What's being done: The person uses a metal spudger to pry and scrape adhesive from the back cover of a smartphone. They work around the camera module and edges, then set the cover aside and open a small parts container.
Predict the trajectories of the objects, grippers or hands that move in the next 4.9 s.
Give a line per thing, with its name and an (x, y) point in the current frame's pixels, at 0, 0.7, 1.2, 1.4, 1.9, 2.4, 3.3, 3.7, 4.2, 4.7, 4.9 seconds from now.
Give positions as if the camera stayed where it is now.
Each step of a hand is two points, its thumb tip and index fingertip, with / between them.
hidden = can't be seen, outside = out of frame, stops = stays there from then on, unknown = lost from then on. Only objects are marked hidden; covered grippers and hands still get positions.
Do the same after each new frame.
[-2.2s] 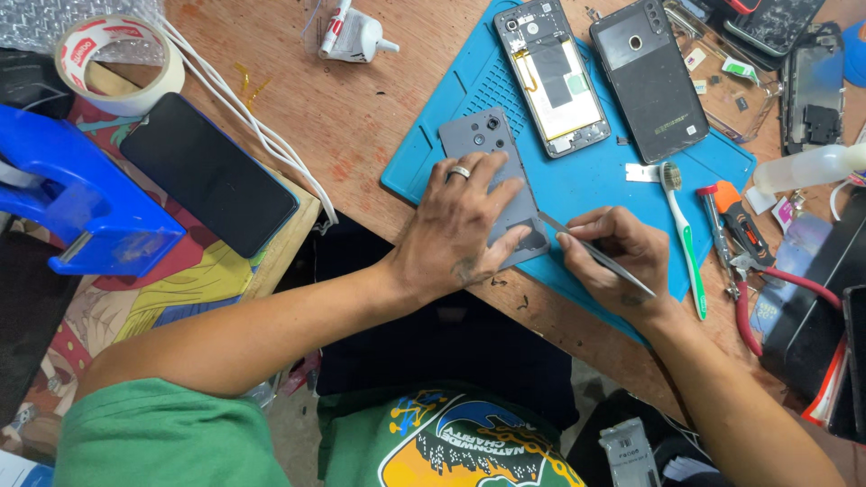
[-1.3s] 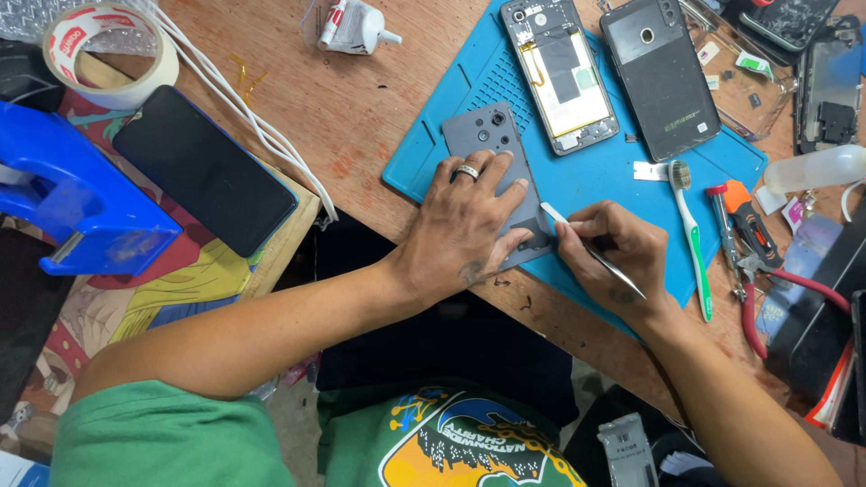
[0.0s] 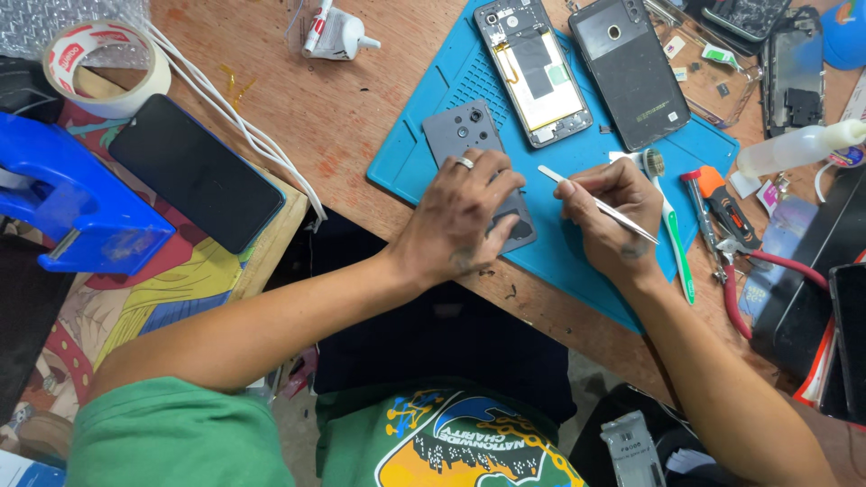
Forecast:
metal tweezer-style spudger: (597, 204) (573, 234) (549, 249) (548, 249) (551, 246) (543, 246) (577, 278) (536, 233) (535, 236) (540, 237) (549, 252)
left hand: (517, 224)/(519, 183) (524, 177)/(504, 179) (485, 145)/(485, 155) (455, 91)/(472, 101) (488, 87)/(458, 134) (493, 217)/(485, 193) (487, 244)/(492, 196) (487, 243)/(496, 190) (486, 240)/(490, 194) (491, 242)/(494, 193) (484, 233)/(493, 195)
right hand: (566, 183)/(583, 190) (541, 216)/(536, 211) (516, 241)/(522, 236) (515, 240)/(522, 235) (517, 236)/(525, 231) (515, 238)/(525, 228) (541, 284)/(554, 262) (502, 240)/(524, 214) (499, 242)/(520, 214) (505, 237)/(525, 206) (513, 248)/(527, 212)

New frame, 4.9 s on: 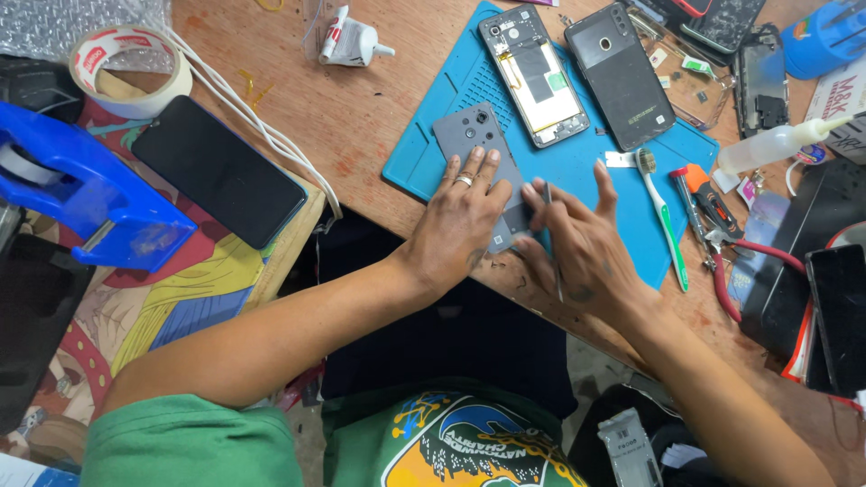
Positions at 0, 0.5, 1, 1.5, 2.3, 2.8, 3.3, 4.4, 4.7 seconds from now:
metal tweezer-style spudger: (555, 242) (547, 235) (543, 235) (544, 228) (572, 225) (592, 254) (548, 285) (644, 259) (636, 264)
left hand: (488, 226)/(497, 188) (495, 229)/(498, 191) (502, 219)/(501, 185) (500, 224)/(504, 181) (497, 199)/(491, 189) (499, 197)/(495, 184) (494, 193)/(495, 178) (560, 265)/(528, 254) (554, 271)/(546, 269)
right hand: (520, 239)/(532, 204) (520, 235)/(532, 205) (516, 234)/(529, 211) (515, 228)/(534, 214) (540, 237)/(557, 215) (558, 264)/(561, 234) (516, 300)/(528, 274) (683, 231)/(579, 260) (668, 230)/(577, 273)

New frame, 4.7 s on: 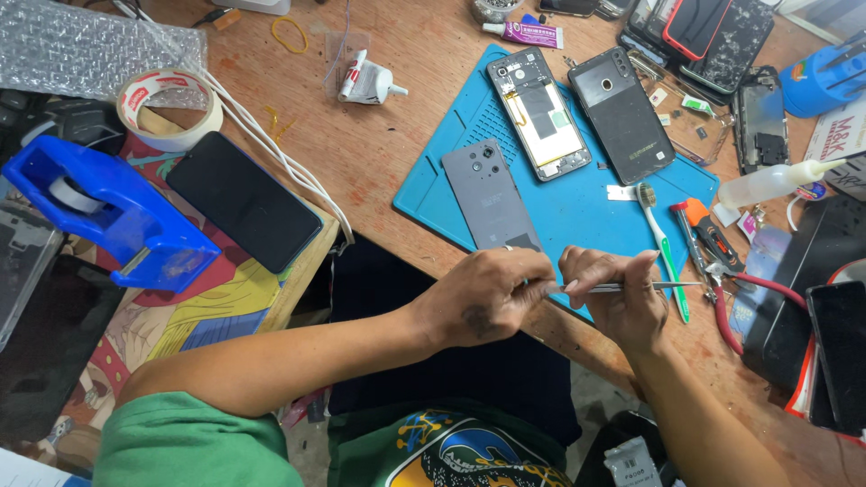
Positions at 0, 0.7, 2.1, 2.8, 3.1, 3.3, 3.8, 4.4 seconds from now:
gray smartphone back cover: (492, 206) (492, 209) (494, 203) (511, 237) (514, 239) (514, 241) (515, 242) (521, 242)
metal tweezer-style spudger: (626, 287) (609, 246) (535, 197) (570, 292) (569, 278) (564, 260) (568, 283) (575, 295)
left hand: (550, 294)/(543, 292) (513, 211)/(509, 185) (502, 232)/(493, 204) (525, 265)/(515, 183) (524, 269)/(513, 189) (524, 265)/(513, 186) stops
right hand: (655, 255)/(571, 295) (587, 233)/(565, 215) (515, 203)/(513, 166) (537, 293)/(547, 279) (539, 276)/(549, 254) (537, 261)/(545, 237) (536, 277)/(550, 262) (547, 290)/(556, 266)

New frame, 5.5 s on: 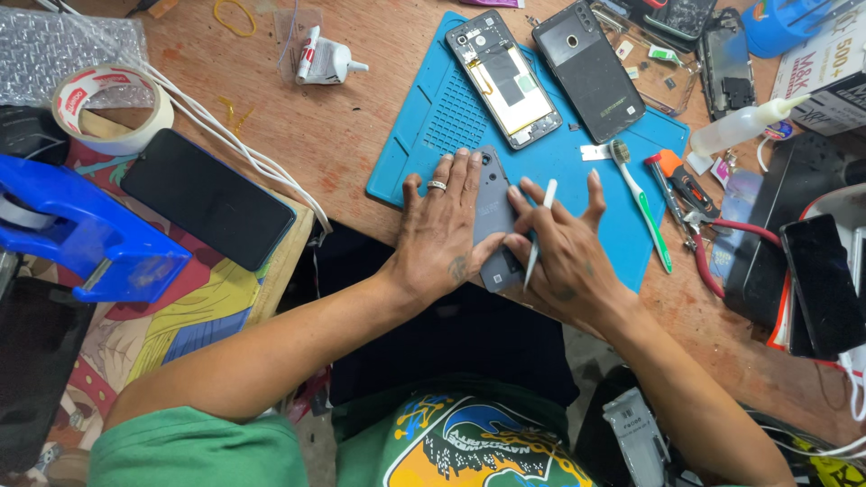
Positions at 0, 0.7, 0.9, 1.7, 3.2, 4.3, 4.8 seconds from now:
gray smartphone back cover: (492, 218) (492, 218) (491, 222) (489, 217) (487, 215) (499, 231) (506, 234)
metal tweezer-style spudger: (539, 235) (546, 261) (530, 233) (561, 242) (523, 227) (568, 187) (544, 189)
right hand: (511, 235)/(518, 210) (515, 263)/(525, 220) (502, 232)/(510, 200) (526, 245)/(531, 230) (496, 229)/(509, 200) (528, 186)/(539, 174) (502, 195)/(509, 187)

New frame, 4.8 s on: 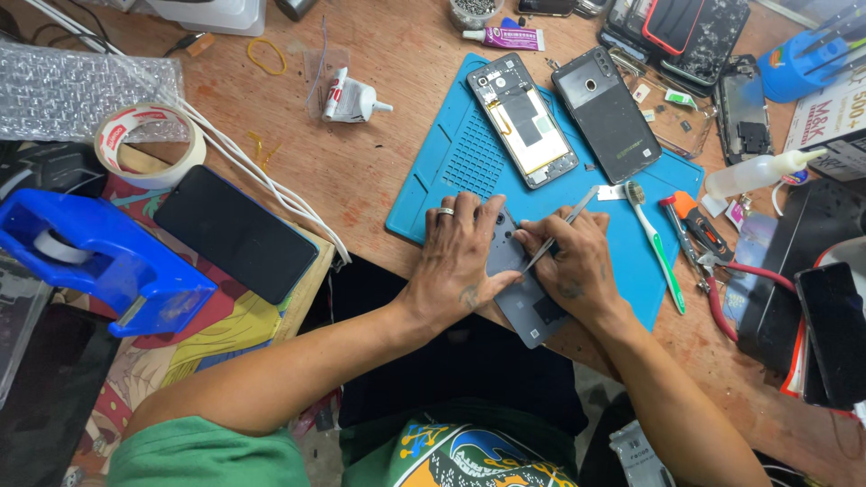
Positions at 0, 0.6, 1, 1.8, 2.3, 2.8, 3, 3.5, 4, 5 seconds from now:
gray smartphone back cover: (520, 275) (521, 277) (523, 276) (523, 282) (531, 282) (516, 291) (515, 290) (512, 287) (512, 292) (517, 286)
metal tweezer-style spudger: (559, 231) (566, 232) (593, 235) (565, 235) (572, 240) (568, 248) (562, 249) (572, 246) (565, 252) (573, 249)
left hand: (516, 282)/(499, 200) (523, 285)/(499, 208) (524, 284)/(500, 207) (518, 284)/(506, 203) (515, 249)/(505, 218) (504, 225)/(508, 229) (505, 224)/(508, 229) (501, 218)/(506, 221) (504, 224)/(510, 226) (500, 219)/(504, 220)
right hand: (517, 235)/(523, 228) (535, 232)/(547, 232) (562, 226)/(566, 226) (521, 246)/(528, 230) (531, 240)/(538, 240) (526, 251)/(534, 249) (524, 250)/(537, 248) (525, 251)/(536, 245) (526, 256)/(540, 257) (532, 247)/(543, 248)

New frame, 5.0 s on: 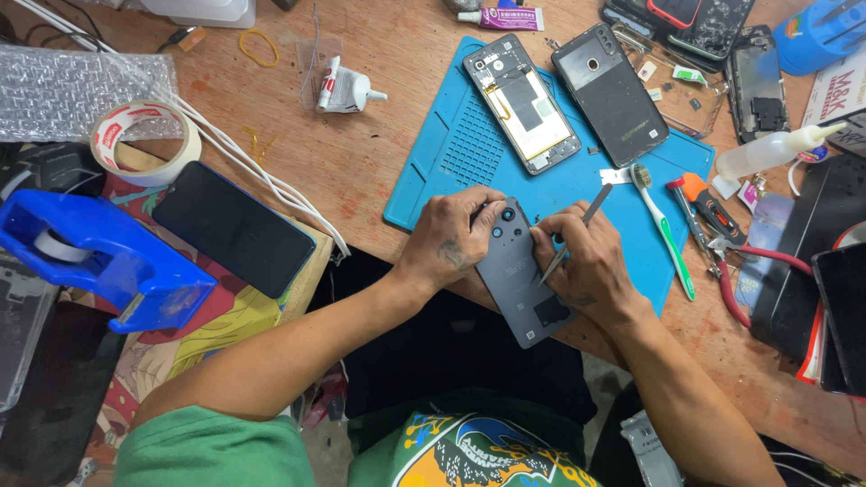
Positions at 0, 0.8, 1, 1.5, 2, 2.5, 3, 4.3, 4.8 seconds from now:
gray smartphone back cover: (518, 273) (504, 259) (513, 271) (512, 282) (504, 288) (503, 295) (502, 292) (486, 259) (488, 258)
metal tweezer-style spudger: (575, 235) (581, 245) (585, 238) (574, 248) (561, 250) (552, 256) (557, 257) (577, 275) (620, 280)
left hand: (500, 206)/(504, 207) (489, 183)/(490, 188) (502, 194)/(505, 201) (511, 211)/(515, 216) (509, 216)/(513, 218) (515, 224)/(501, 237) (510, 215)/(499, 230) (490, 184)/(481, 198) (487, 179)/(483, 195)
right hand: (533, 234)/(545, 234) (551, 232)/(560, 253) (549, 229)/(545, 235) (533, 248)/(536, 249) (529, 251)/(540, 252) (523, 255)/(536, 261) (520, 254)/(534, 260) (540, 273)/(548, 276) (592, 267)/(588, 284)

